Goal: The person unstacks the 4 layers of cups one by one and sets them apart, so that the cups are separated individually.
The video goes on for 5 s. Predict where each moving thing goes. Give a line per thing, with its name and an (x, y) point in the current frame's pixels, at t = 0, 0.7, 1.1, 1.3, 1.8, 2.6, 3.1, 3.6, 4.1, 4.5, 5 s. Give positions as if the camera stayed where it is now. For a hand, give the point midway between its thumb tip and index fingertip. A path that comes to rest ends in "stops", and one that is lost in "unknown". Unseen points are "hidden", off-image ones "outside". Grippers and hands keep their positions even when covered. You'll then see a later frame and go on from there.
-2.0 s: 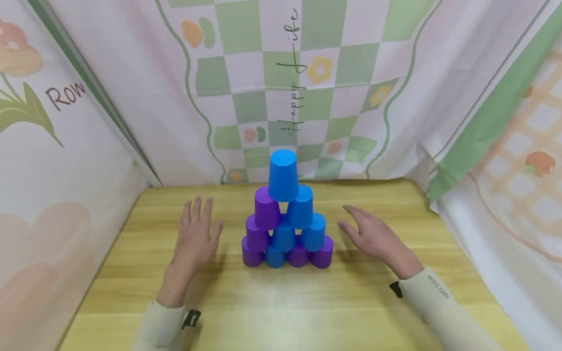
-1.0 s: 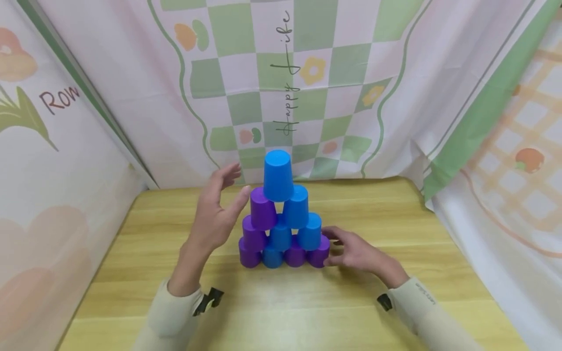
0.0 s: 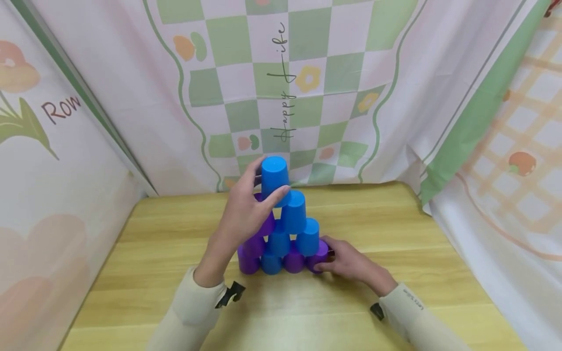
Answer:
blue plastic cup: (276, 180) (257, 179) (238, 181) (228, 181) (216, 187) (208, 195) (196, 202) (186, 209) (176, 218) (167, 222) (162, 228)
left hand: (290, 172) (270, 174) (251, 174) (240, 174) (225, 178) (218, 186) (208, 194) (197, 200) (186, 210) (176, 215) (171, 222)

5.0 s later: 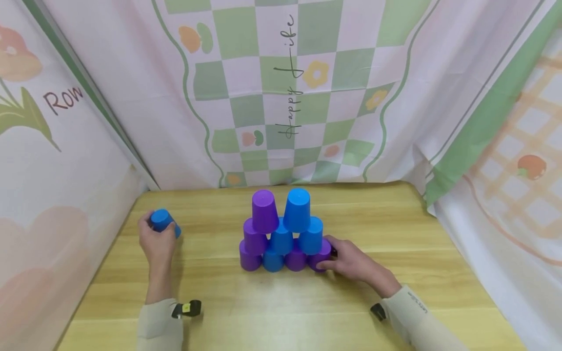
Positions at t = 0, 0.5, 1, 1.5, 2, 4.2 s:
blue plastic cup: (164, 223) (168, 231) (170, 234) stops
left hand: (173, 217) (175, 226) (178, 230) (179, 230) (178, 229) (175, 203)

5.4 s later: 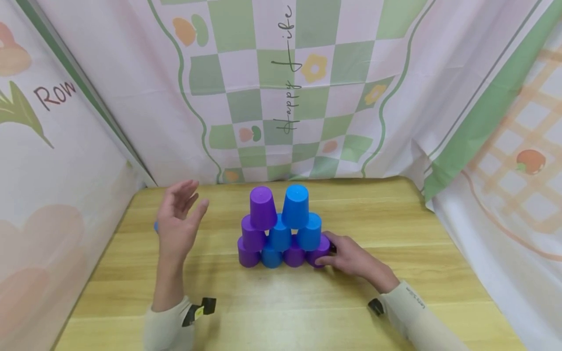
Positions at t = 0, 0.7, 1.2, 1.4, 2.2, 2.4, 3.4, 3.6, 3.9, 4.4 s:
purple plastic cup: (263, 208) (263, 208) (263, 208) (263, 208) (263, 208) (263, 207) (258, 205) (254, 204) (249, 204) (238, 202)
left hand: (210, 193) (239, 192) (256, 194) (262, 194) (277, 199) (277, 199) (271, 197) (267, 196) (261, 196) (249, 194)

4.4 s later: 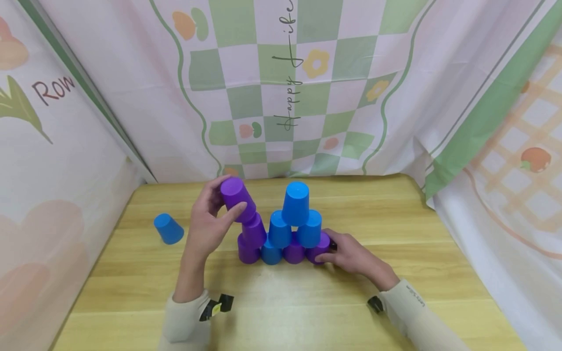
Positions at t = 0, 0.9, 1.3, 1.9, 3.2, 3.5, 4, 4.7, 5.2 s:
purple plastic cup: (238, 199) (210, 195) (206, 197) (202, 202) (199, 208) (198, 211) (198, 213) (197, 216) (196, 218)
left hand: (250, 191) (220, 187) (217, 188) (214, 195) (211, 202) (211, 205) (211, 207) (209, 211) (208, 212)

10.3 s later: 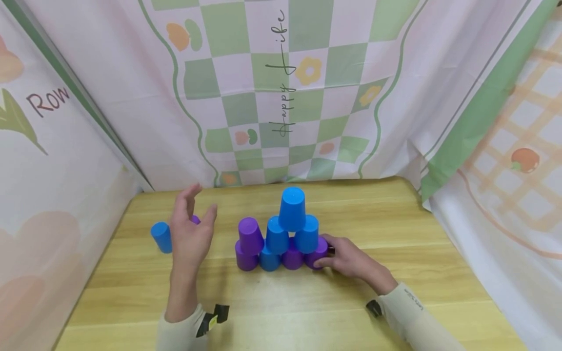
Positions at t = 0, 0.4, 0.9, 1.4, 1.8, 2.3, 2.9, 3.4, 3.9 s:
left hand: (219, 195) (235, 195) (269, 200) (285, 199) (296, 197) (309, 202) (309, 202) unknown

